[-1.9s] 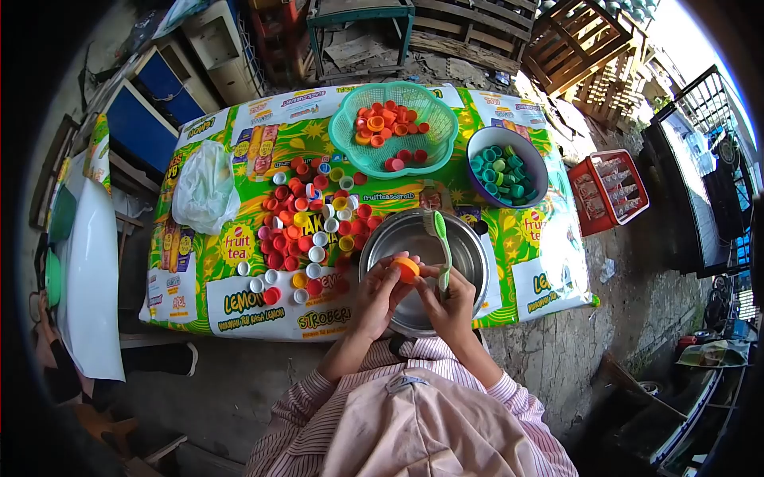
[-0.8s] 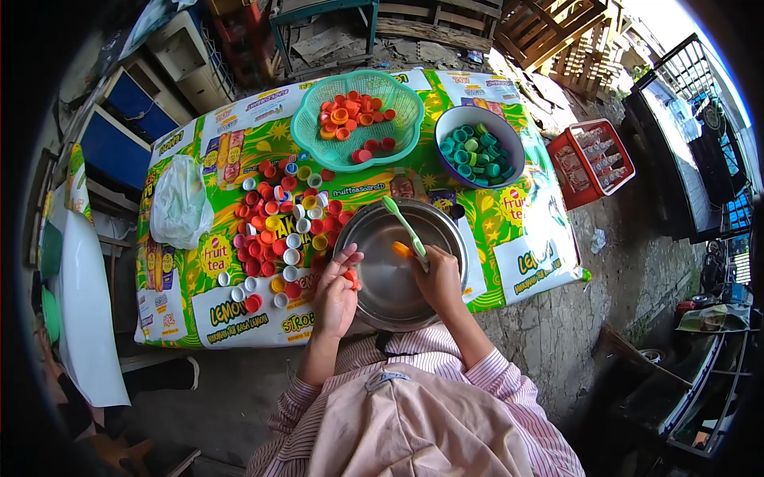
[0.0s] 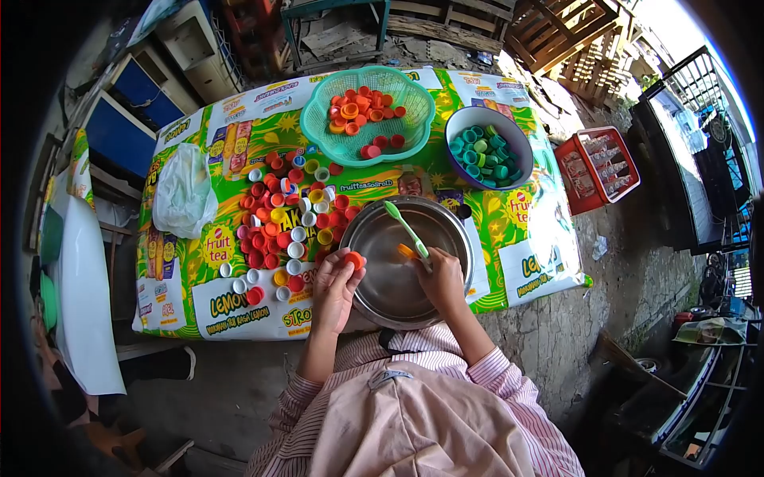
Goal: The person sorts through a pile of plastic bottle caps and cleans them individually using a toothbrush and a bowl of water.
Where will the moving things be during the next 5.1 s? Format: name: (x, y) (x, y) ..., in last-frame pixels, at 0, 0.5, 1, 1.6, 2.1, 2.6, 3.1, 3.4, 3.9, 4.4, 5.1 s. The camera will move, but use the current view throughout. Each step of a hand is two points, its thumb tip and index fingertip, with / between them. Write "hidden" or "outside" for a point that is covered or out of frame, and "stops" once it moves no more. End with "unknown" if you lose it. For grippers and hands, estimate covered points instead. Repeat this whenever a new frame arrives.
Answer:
green and white toothbrush: (409, 233) (469, 229) (461, 267) (463, 284) (474, 287) (460, 261) (451, 260) (440, 267) (450, 252) (441, 265) (448, 270)
large yellow-orange bottle cap: (406, 252) (429, 254) stops
small red-orange bottle cap: (353, 261) (381, 267) (393, 273) hidden hidden (413, 263) (414, 259) (415, 258) (418, 256) (410, 267) (402, 281)
left hand: (348, 264)/(346, 249) (380, 267)/(383, 256) (396, 275)/(394, 269) (397, 288)/(398, 282) (405, 291)/(402, 286) (402, 265)/(412, 263) (403, 266)/(412, 253) (407, 262)/(419, 250) (421, 265)/(413, 257) (413, 276)/(357, 238) (412, 281)/(403, 270)
right hand: (415, 261)/(423, 260) (459, 264)/(471, 241) (457, 295)/(466, 280) (462, 309)/(472, 290) (469, 319)/(482, 298) (471, 301)/(474, 267) (468, 295)/(462, 265) (463, 298)/(457, 268) (474, 283)/(469, 249) (470, 293)/(456, 265) (473, 296)/(462, 266)

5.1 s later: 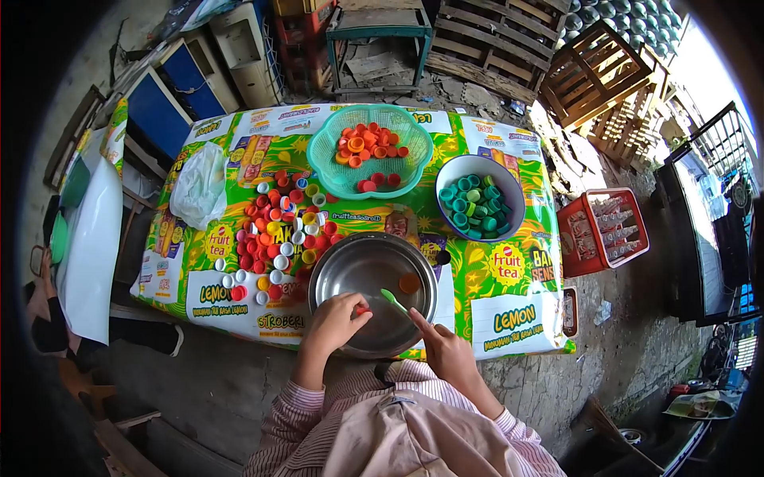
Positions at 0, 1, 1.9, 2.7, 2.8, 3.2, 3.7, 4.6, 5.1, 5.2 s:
green and white toothbrush: (402, 309) (443, 309) (415, 300) (396, 298) (392, 302) (384, 286) (393, 282) (383, 298) (382, 295) (375, 292)
large yellow-orange bottle cap: (408, 283) hidden (381, 290) (373, 298) (373, 298) (341, 290) (337, 290) (361, 292) (352, 292) (350, 293)
left hand: (369, 313)/(363, 300) (406, 295)/(405, 273) (373, 280)/(389, 282) (357, 288)/(378, 292) (356, 287)/(376, 293) (339, 288)/(345, 277) (332, 291)/(334, 276) (342, 291)/(366, 285) (336, 295)/(351, 273) (333, 299)/(347, 274)
right hand: (424, 339)/(415, 308) (454, 349)/(456, 324) (433, 336)/(429, 307) (419, 331)/(408, 302) (418, 332)/(406, 303) (403, 312)/(391, 282) (417, 313)/(405, 284) (407, 330)/(398, 300) (407, 324)/(394, 295) (398, 318)/(383, 288)

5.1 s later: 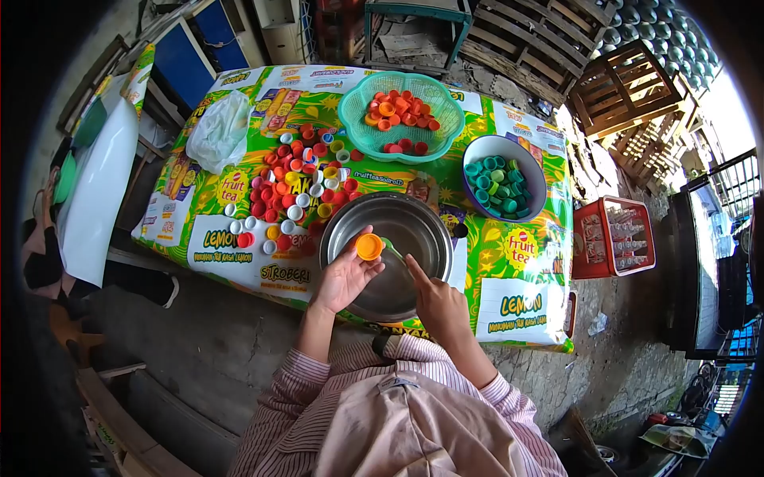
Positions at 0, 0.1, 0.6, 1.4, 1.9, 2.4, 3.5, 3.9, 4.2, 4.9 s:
green and white toothbrush: (399, 255) (392, 251) (400, 254) (407, 257) (400, 262) (401, 267) (405, 251) (395, 268) (407, 267) (437, 267)
large yellow-orange bottle cap: (369, 247) (367, 247) (361, 243) (385, 244) (388, 246) (388, 250) (380, 248) (385, 255) (380, 255) (382, 249)
left hand: (351, 248)/(369, 229) (349, 251)/(366, 228) (346, 252)/(354, 225) (365, 237)/(392, 224) (365, 228)/(406, 233) (365, 218)/(399, 250) (388, 262)/(379, 235) (390, 268)/(355, 206) (386, 265)/(344, 208) (378, 248)/(396, 243)
right hand: (420, 289)/(411, 256) (411, 281)/(400, 249) (422, 293)/(416, 256) (427, 298)/(425, 261) (423, 301)/(419, 264) (427, 306)/(420, 267) (425, 289)/(417, 257) (423, 301)/(412, 268) (426, 302)/(420, 273) (453, 304)/(452, 275)

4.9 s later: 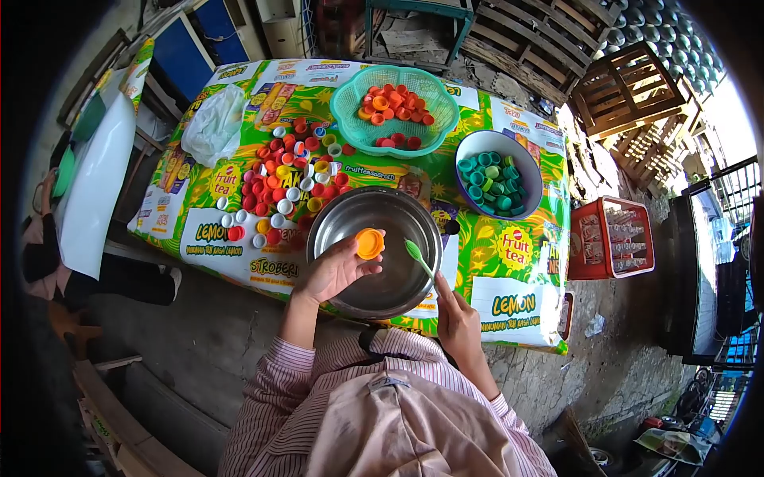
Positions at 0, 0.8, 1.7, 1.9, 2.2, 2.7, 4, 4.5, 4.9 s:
green and white toothbrush: (424, 264) (426, 270) (404, 279) (404, 278) (405, 277) (399, 271) (391, 275) (423, 263) (442, 272)
large yellow-orange bottle cap: (369, 244) (385, 249) (377, 134) (381, 97) (386, 87) stops
small red-orange bottle cap: hidden hidden hidden hidden hidden hidden (254, 176) (336, 234) (383, 264)
left hand: (362, 243)/(382, 238) (372, 251)/(382, 221) (372, 134)/(378, 119) (384, 105)/(375, 75) (292, 148)/(275, 126) (254, 214)/(254, 203) (254, 184)/(253, 179) (337, 242)/(340, 227) (380, 270)/(386, 257)
right hand: (441, 302)/(439, 272) (438, 307)/(439, 277) (408, 315)/(413, 287) (406, 315)/(413, 286) (407, 314)/(415, 285) (393, 305)/(405, 279) (387, 306)/(398, 281) (421, 296)/(430, 270) (444, 304)/(450, 279)

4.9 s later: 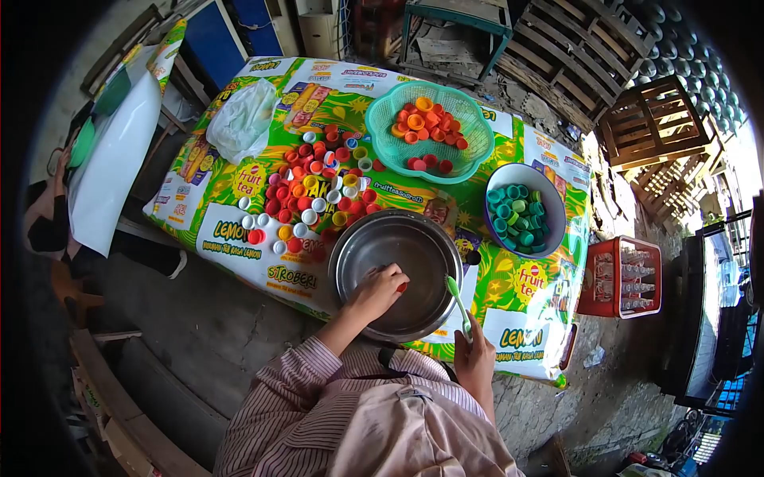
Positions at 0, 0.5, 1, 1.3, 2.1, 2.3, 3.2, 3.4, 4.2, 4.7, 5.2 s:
green and white toothbrush: (461, 305) (457, 299) (422, 298) (424, 293) (429, 292) (430, 291) (431, 299) (427, 299) (404, 299) (413, 314) (418, 301)
left hand: (399, 294)/(406, 282) (400, 292)/(402, 279) (401, 283)/(408, 269) (397, 285)/(407, 275) (389, 279)/(402, 274) (389, 281)/(403, 279) (401, 291)/(404, 281) (398, 290)/(402, 279) (384, 282)/(395, 271) (389, 291)/(403, 279) (395, 281)/(409, 270)
right hand: (458, 336)/(467, 313) (455, 332)/(466, 307) (435, 335)/(435, 304) (434, 331)/(435, 300) (437, 330)/(439, 300) (437, 331)/(440, 301) (443, 335)/(443, 307) (435, 335)/(435, 308) (410, 343)/(415, 311) (419, 351)/(425, 322) (424, 340)/(428, 314)

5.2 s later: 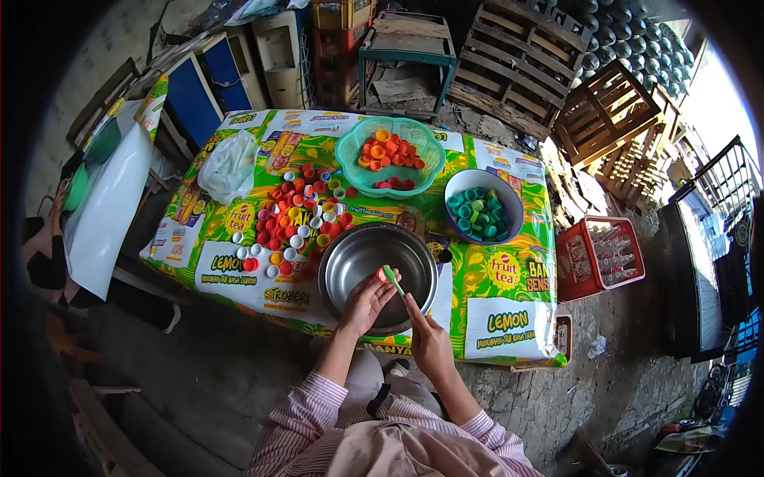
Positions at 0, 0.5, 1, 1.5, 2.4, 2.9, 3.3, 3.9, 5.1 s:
green and white toothbrush: (399, 289) (393, 282) (392, 282) (416, 282) (409, 289) (416, 291) (404, 293) (405, 290) (437, 288)
small orange bottle cap: hidden hidden hidden hidden hidden hidden hidden (273, 232) (388, 278)
left hand: (377, 277)/(387, 267) (371, 271)/(383, 262) (373, 266)/(388, 259) (378, 277)/(381, 266) (410, 157)/(414, 141) (255, 239)/(251, 229) (281, 234)/(282, 226) (283, 229)/(273, 221) (388, 285)/(393, 270)
right hand: (411, 325)/(409, 296) (411, 317)/(407, 289) (405, 318)/(401, 289) (431, 312)/(430, 285) (426, 316)/(424, 292) (422, 314)/(425, 289) (413, 315)/(411, 291) (414, 309)/(414, 287) (438, 314)/(443, 291)

